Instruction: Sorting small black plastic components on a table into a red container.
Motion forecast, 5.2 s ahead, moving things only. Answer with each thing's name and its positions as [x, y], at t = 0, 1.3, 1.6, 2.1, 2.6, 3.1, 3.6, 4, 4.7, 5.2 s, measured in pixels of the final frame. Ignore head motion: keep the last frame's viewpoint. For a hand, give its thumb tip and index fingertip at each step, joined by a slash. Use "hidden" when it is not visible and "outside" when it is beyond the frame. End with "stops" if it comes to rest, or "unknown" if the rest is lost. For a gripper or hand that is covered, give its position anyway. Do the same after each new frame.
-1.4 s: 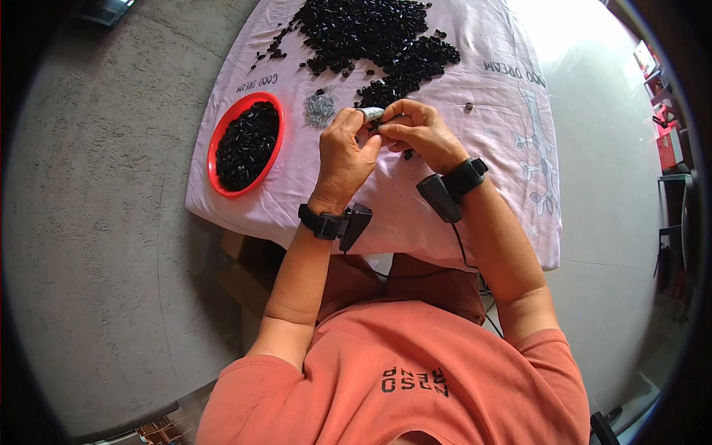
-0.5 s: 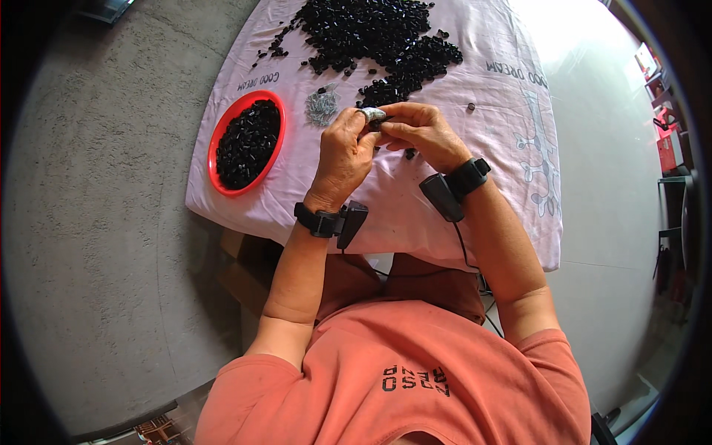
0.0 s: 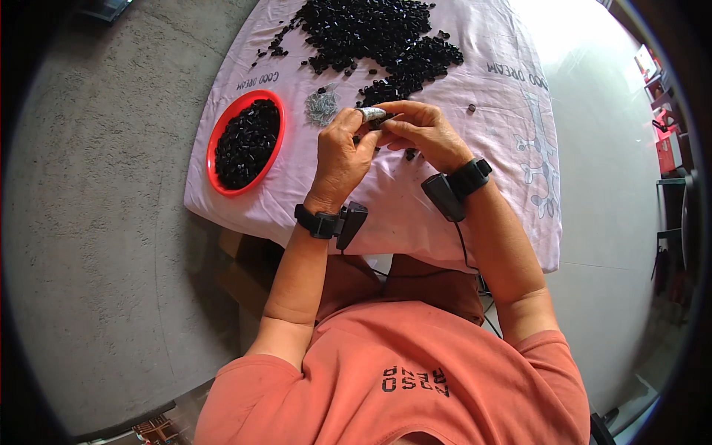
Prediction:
small black plastic clip assembly: [376, 123] [321, 140] [323, 138] [332, 137] [326, 137] [322, 136] [327, 134] [329, 132] [326, 139] [328, 139]
left hand: [375, 131]/[376, 117] [330, 142]/[328, 138] [331, 143]/[329, 136] [339, 142]/[335, 136] [335, 141]/[332, 139] [331, 139]/[328, 135] [334, 138]/[332, 134] [335, 138]/[332, 134] stops
right hand: [388, 121]/[376, 109] [435, 95]/[431, 91] [433, 98]/[430, 93] [444, 90]/[441, 87] [440, 90]/[438, 87] [444, 96]/[440, 92] [451, 96]/[447, 91] [445, 100]/[439, 86] [419, 96]/[420, 81] [428, 94]/[423, 78]

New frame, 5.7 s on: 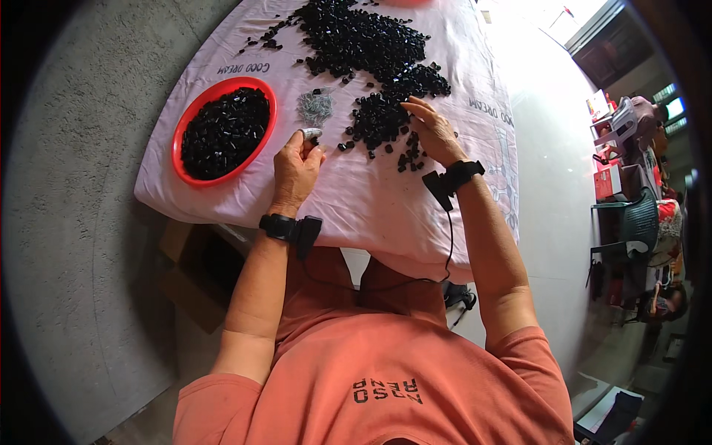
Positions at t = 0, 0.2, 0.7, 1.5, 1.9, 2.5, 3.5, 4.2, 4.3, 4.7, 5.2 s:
left hand: [322, 148]/[320, 138] [320, 148]/[319, 138] [318, 148]/[316, 138] [319, 148]/[318, 138] [319, 148]/[318, 138] [320, 148]/[319, 138] [322, 148]/[320, 137] [320, 147]/[318, 138] [314, 147]/[312, 136] [236, 129]/[222, 115] [299, 92]/[300, 88]
right hand: [413, 121]/[404, 106] [420, 123]/[412, 112] [413, 132]/[407, 128] [420, 120]/[416, 110] [420, 122]/[414, 108] [421, 116]/[414, 105] [418, 109]/[419, 109] [422, 117]/[421, 119] stops

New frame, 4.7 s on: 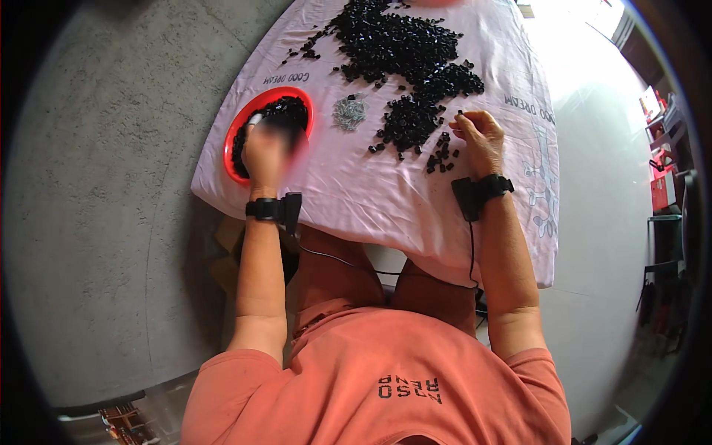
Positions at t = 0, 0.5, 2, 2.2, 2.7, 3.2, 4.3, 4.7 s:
small black plastic piece: [461, 112] [453, 115] [439, 120] [439, 121] [439, 121] hidden hidden hidden
left hand: [279, 134]/[266, 122] [337, 98]/[338, 94] [348, 95]/[349, 88] [348, 94]/[351, 87] [349, 97]/[351, 91] [373, 111]/[375, 104] [388, 138]/[390, 131] [388, 139]/[390, 134]
right hand: [458, 116]/[458, 117] [455, 120]/[455, 120] [446, 125]/[446, 125] [444, 126]/[445, 126] [452, 122]/[450, 114] [457, 124]/[449, 109] [452, 123]/[446, 108] [446, 129]/[441, 112]

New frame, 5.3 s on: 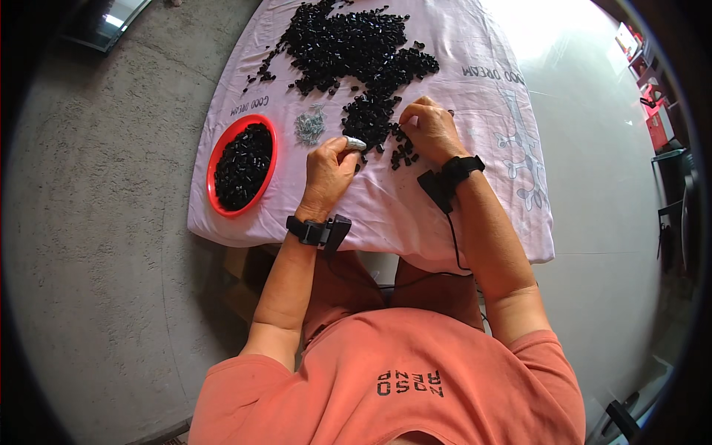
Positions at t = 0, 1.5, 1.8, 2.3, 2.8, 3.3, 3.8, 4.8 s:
small black plastic piece: [400, 125] [395, 112] [408, 107] stops
left hand: [356, 152]/[358, 146] [307, 150]/[306, 145] [311, 146]/[313, 138] [308, 148]/[312, 141] [308, 147]/[313, 139] [310, 150]/[310, 141] [312, 152]/[311, 144] [302, 150]/[306, 139]
right hand: [408, 125]/[402, 122] [405, 114]/[400, 111] [410, 110]/[406, 105] stops

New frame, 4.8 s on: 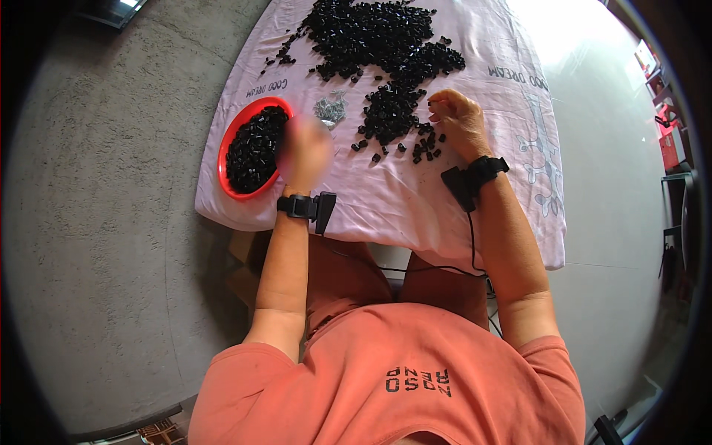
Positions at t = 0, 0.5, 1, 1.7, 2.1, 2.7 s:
left hand: [319, 136]/[325, 125] [318, 140]/[324, 129] [322, 141]/[325, 129] [320, 183]/[321, 168] [316, 151]/[323, 137] [321, 145]/[329, 131]

